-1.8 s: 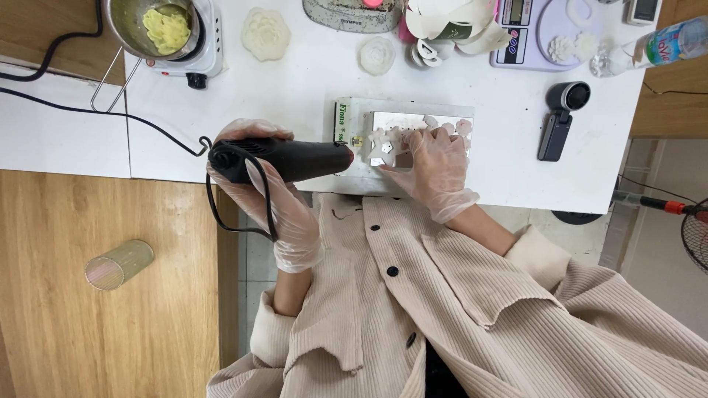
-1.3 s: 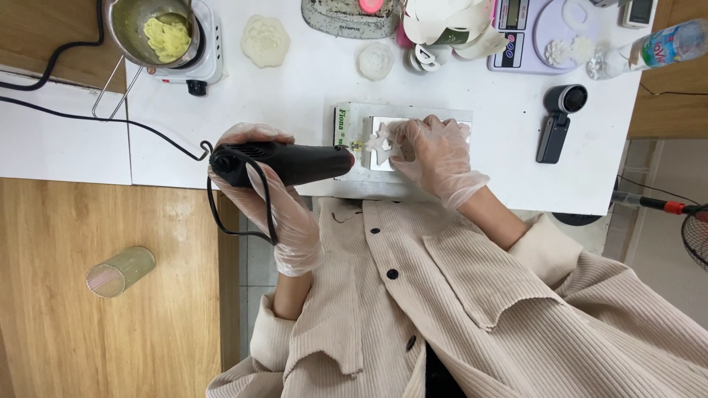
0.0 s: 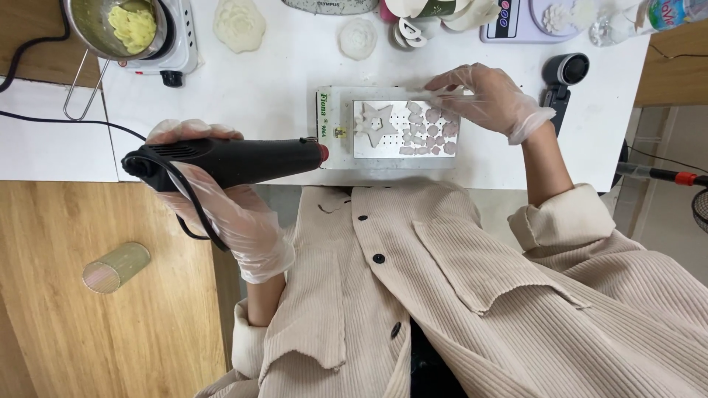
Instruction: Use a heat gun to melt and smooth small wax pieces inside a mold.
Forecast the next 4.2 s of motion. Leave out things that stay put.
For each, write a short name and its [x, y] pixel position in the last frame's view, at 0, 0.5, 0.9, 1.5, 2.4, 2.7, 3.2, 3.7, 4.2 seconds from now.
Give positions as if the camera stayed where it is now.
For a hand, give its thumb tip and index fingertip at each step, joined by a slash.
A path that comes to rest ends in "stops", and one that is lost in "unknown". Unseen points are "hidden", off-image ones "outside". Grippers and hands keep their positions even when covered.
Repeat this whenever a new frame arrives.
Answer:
black heat gun: [230, 161] [245, 154] [282, 137] [296, 127] [294, 134] [293, 134] stops
small pale wax flower: [415, 107] [412, 107] [408, 103] [415, 91] [395, 84] [393, 93] [385, 108] [380, 117] [375, 119]
left hand: [192, 159]/[179, 134] [207, 152]/[193, 129] [249, 135]/[232, 110] [278, 119]/[250, 96] [278, 128]/[244, 102] [277, 129]/[243, 104] [280, 129]/[242, 107] [279, 131]/[244, 108] [272, 126]/[245, 113]
right hand: [436, 100]/[429, 86] [412, 111]/[413, 99] [408, 106]/[410, 96] [418, 91]/[412, 79] [403, 87]/[402, 78] [399, 94]/[397, 85] [389, 109]/[387, 102] [385, 120]/[378, 108] [382, 122]/[375, 110]

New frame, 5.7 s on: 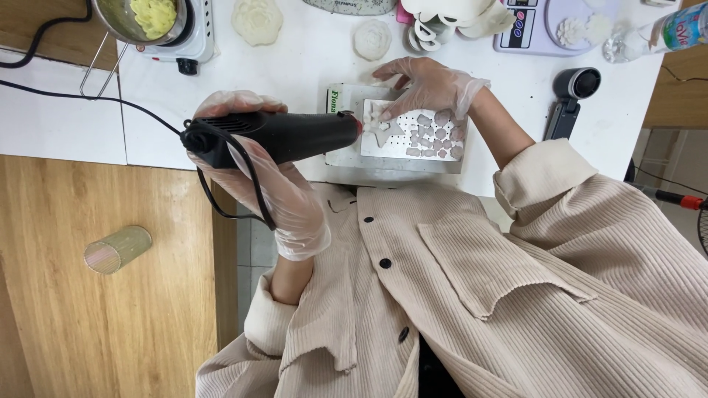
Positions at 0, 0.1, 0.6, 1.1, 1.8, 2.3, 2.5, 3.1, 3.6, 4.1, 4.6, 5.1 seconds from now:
black heat gun: [273, 136] [272, 135] [275, 140] [251, 134] [240, 137] [237, 137] [238, 137] [264, 91] [277, 87] [269, 101] [250, 119] [259, 123]
small pale wax flower: [424, 121] [424, 121] [424, 121] [424, 121] [424, 121] [420, 99] [421, 97] [424, 100] [413, 104] [401, 82] [360, 94] [357, 105]
left hand: [245, 139]/[230, 113] [243, 139]/[229, 112] [241, 141]/[229, 117] [199, 135]/[193, 110] [190, 132]/[186, 110] [188, 133]/[182, 113] [187, 131]/[180, 109] [216, 71]/[207, 54] [240, 68]/[227, 49] [230, 81]/[216, 67] [230, 98]/[202, 92] [249, 99]/[228, 97]
right hand: [386, 124]/[377, 73] [386, 124]/[377, 73] [392, 108]/[384, 61] [437, 106]/[433, 78] [424, 114]/[426, 95] [424, 105]/[424, 92] [424, 104]/[424, 89] [425, 104]/[428, 89] [418, 106]/[422, 95] [405, 77]/[399, 65] [370, 82]/[361, 73] [367, 88]/[358, 85]

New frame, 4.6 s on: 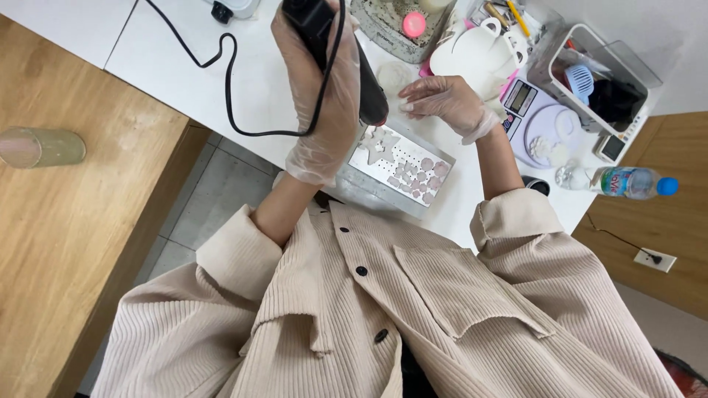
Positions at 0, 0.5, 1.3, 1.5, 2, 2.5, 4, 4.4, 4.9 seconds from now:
black heat gun: [345, 57] [353, 64] [337, 76] [334, 80] [333, 74] [339, 59] [284, 155] stops
small pale wax flower: [406, 106] [398, 113] [395, 120] [390, 120] [382, 129] [383, 134] [384, 140] stops
left hand: [344, 30]/[326, 10] [362, 40]/[345, 27] [358, 70]/[335, 53] [352, 72]/[330, 59] [364, 122]/[348, 93] [378, 131]/[368, 116] [282, 127]/[257, 122] [278, 131]/[255, 122] [270, 131]/[251, 122]
right hand: [410, 105]/[406, 94] [404, 109]/[397, 104] [397, 116]/[392, 113] [389, 116]/[385, 112] [382, 130]/[373, 124] [384, 134]/[376, 127] [391, 136]/[382, 125] [393, 142]/[375, 108] [390, 144]/[375, 106]

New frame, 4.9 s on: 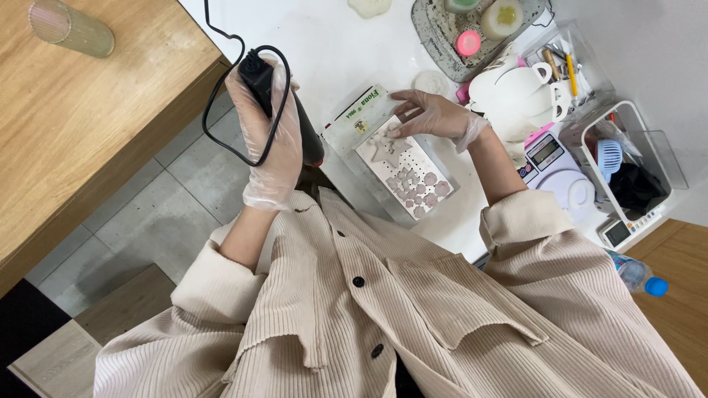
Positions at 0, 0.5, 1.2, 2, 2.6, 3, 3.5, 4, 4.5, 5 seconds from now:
black heat gun: [283, 108] [281, 109] [289, 106] [341, 52] [384, 39] [401, 43] [406, 43] [458, 43] [487, 66] [482, 72]
left hand: [283, 77]/[266, 60] [281, 76]/[263, 61] [286, 73]/[271, 59] [342, 7]/outside [400, 2]/outside [417, 9]/outside [423, 3]/outside [472, 1]/outside [500, 53]/[510, 32] [498, 61]/[503, 41]
right hand: [395, 137]/[393, 96] [395, 136]/[392, 94] [403, 131]/[399, 96] [419, 148]/[431, 125] [424, 173]/[438, 144] [419, 175]/[440, 159] [412, 169]/[423, 161] [405, 179]/[420, 175] [403, 178]/[418, 174] [407, 176]/[428, 175]

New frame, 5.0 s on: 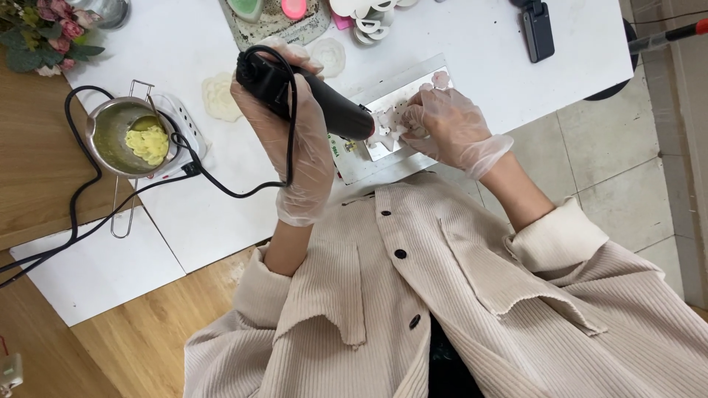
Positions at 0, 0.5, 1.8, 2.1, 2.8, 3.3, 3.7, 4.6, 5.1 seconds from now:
black heat gun: [309, 98] [305, 99] [275, 117] [246, 133] [253, 141] [255, 140] [255, 140] [258, 139] [258, 148]
small whitish wax piece: [400, 126] [379, 121] [362, 119] stops
left hand: [300, 79]/[279, 67] [297, 82]/[274, 69] [250, 99]/[238, 91] [205, 121]/[200, 108] [215, 129]/[209, 119] [216, 128]/[213, 119] [217, 127]/[209, 115] [219, 127]/[210, 114] [220, 134]/[213, 123]
right hand: [404, 140]/[412, 113] [392, 138]/[393, 115] [401, 126]/[397, 97] [394, 171]/[390, 140] [387, 177]/[392, 158] [387, 175]/[391, 157] [386, 176]/[392, 159] [385, 173]/[389, 153] [391, 152]/[403, 109]

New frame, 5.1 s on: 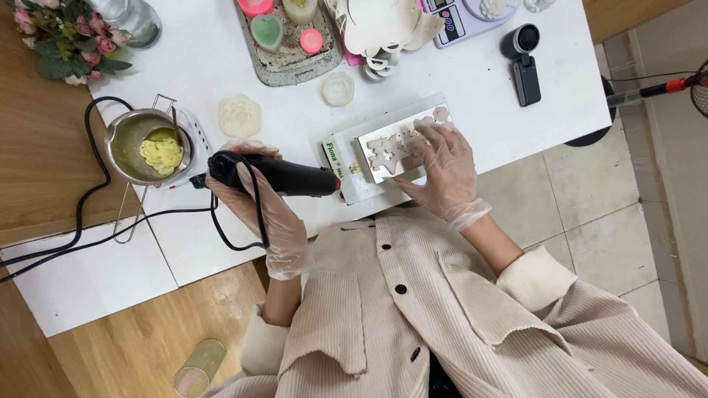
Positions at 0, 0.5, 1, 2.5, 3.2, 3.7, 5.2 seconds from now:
black heat gun: [275, 176] [280, 176] [275, 164] [265, 159] [258, 151] [270, 145] [273, 153]
small pale pink wax piece: hidden hidden [412, 153] [412, 153] [402, 151] [401, 152] [396, 147]
left hand: [242, 162]/[235, 151] [249, 163]/[241, 152] [242, 148]/[232, 138] [226, 150]/[225, 141] [221, 148]/[216, 131] [228, 141]/[231, 128] [231, 145]/[236, 137]
right hand: [395, 182]/[408, 143] [385, 170]/[407, 139] [444, 127]/[457, 104] [412, 161]/[411, 145] [406, 157]/[410, 145] [403, 159]/[412, 145] [400, 146]/[412, 142]

